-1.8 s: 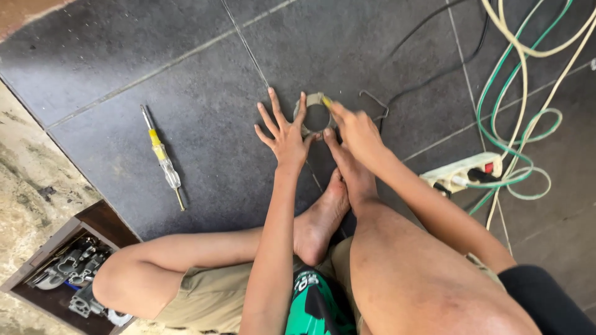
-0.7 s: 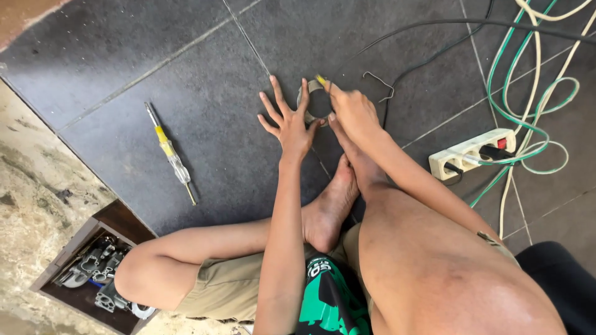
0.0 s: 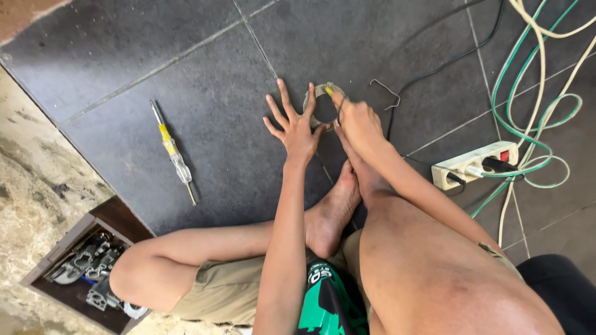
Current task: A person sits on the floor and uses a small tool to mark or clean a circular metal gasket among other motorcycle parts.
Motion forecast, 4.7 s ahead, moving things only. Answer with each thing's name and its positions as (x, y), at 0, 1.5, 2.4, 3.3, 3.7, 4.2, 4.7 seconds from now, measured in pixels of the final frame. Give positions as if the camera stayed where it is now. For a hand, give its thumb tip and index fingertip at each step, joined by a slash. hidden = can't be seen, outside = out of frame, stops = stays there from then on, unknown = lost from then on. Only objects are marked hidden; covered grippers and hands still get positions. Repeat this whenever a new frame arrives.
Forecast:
yellow utility knife: (331, 93) (341, 82) (335, 86) (333, 94) (335, 98) (341, 96) (340, 85)
circular metal gasket: (325, 106) (328, 93) (327, 102) (325, 100) (322, 99) (322, 97) (324, 93)
left hand: (328, 126)/(312, 85) (318, 115)/(319, 68) (319, 119)/(322, 74) (315, 120)/(320, 73) (304, 107)/(305, 76) (308, 115)/(304, 73) (312, 113)/(304, 69)
right hand: (332, 125)/(335, 110) (354, 100)/(347, 90) (340, 111)/(341, 89) (335, 120)/(332, 93) (334, 121)/(334, 99) (344, 116)/(341, 102) (331, 111)/(342, 89)

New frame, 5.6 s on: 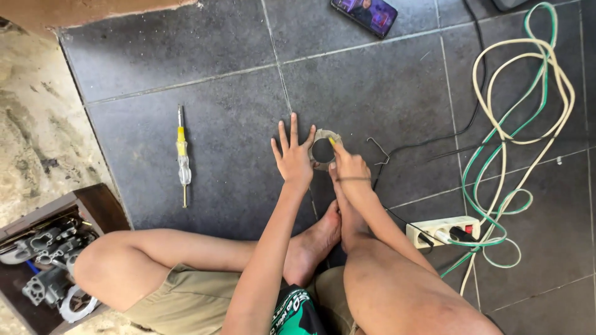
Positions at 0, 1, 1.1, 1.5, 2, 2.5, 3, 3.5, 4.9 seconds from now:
yellow utility knife: (333, 143) (340, 142) (332, 142) (333, 140) (339, 140) (336, 149) (337, 143) (332, 134) (337, 155)

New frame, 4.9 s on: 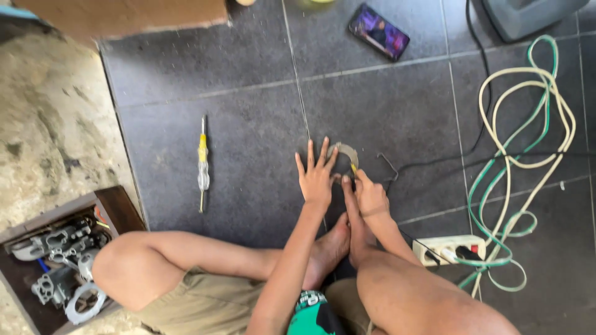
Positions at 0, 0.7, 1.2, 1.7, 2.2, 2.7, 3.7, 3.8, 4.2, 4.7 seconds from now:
yellow utility knife: (355, 169) (357, 168) (361, 157) (359, 152) (358, 154) (355, 153) (373, 123) (378, 95) (381, 59) (387, 58)
right hand: (351, 178)/(351, 169) (356, 179)/(357, 173) (356, 172)/(360, 163) (350, 172)/(361, 162) (348, 174)/(358, 166) (344, 178)/(355, 166) (369, 126)/(381, 110) (373, 103)/(390, 79) (381, 69)/(402, 35) (383, 71)/(409, 37)

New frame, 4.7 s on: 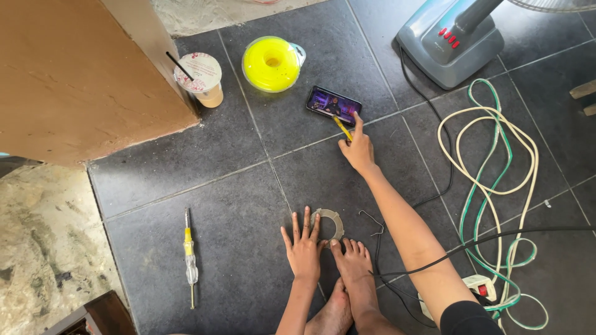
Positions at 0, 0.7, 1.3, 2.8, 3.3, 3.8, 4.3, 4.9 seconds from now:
yellow utility knife: (345, 131) (348, 210) (337, 232) (340, 232) (340, 232) (337, 228) (336, 217) (341, 223)
right hand: (345, 141)/(358, 112) (344, 210)/(344, 193) (336, 247)/(337, 234) (331, 244)/(337, 231) (339, 243)/(337, 230) (337, 241)/(338, 228) (334, 238)/(338, 222) (344, 236)/(341, 225)

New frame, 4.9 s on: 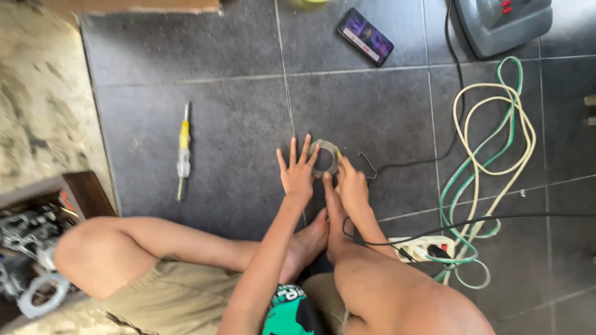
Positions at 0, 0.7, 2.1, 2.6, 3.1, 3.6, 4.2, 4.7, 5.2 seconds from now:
yellow utility knife: (340, 157) (339, 148) (336, 158) (337, 152) (358, 161) (358, 168) stops
left hand: (315, 176)/(318, 145) (316, 175)/(316, 143) (314, 179)/(314, 148) (314, 180)/(313, 149) (314, 181)/(312, 148) (293, 166)/(281, 160) (311, 163)/(302, 144) (311, 166)/(302, 152) (306, 162)/(300, 154)
right hand: (339, 170)/(339, 160) (332, 168)/(338, 155) (328, 174)/(335, 163) (335, 166)/(336, 158) (357, 168)/(361, 157) (361, 172)/(356, 183) stops

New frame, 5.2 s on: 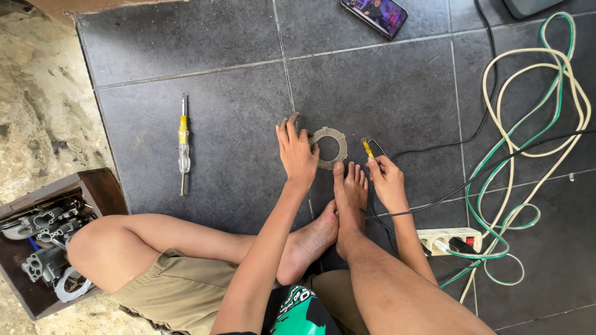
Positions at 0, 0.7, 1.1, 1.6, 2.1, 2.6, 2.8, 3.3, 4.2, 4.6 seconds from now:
yellow utility knife: (369, 152) (367, 153) (365, 149) (365, 150) (367, 153) (364, 153) (362, 161) (385, 155) (375, 153) (393, 139)
left hand: (316, 147)/(309, 139) (311, 142)/(304, 137) (307, 138)/(300, 130) (300, 133)/(297, 122) (313, 139)/(298, 125) (315, 146)/(304, 127) (321, 146)/(311, 122) (325, 164)/(317, 131) stops
right hand: (371, 160)/(366, 168) (370, 160)/(364, 168) (369, 157)/(363, 165) (365, 155)/(361, 164) (368, 156)/(365, 165) (366, 159)/(362, 167) (365, 162)/(361, 164) (364, 157)/(368, 155) (349, 160)/(356, 161) (392, 140)/(397, 133)

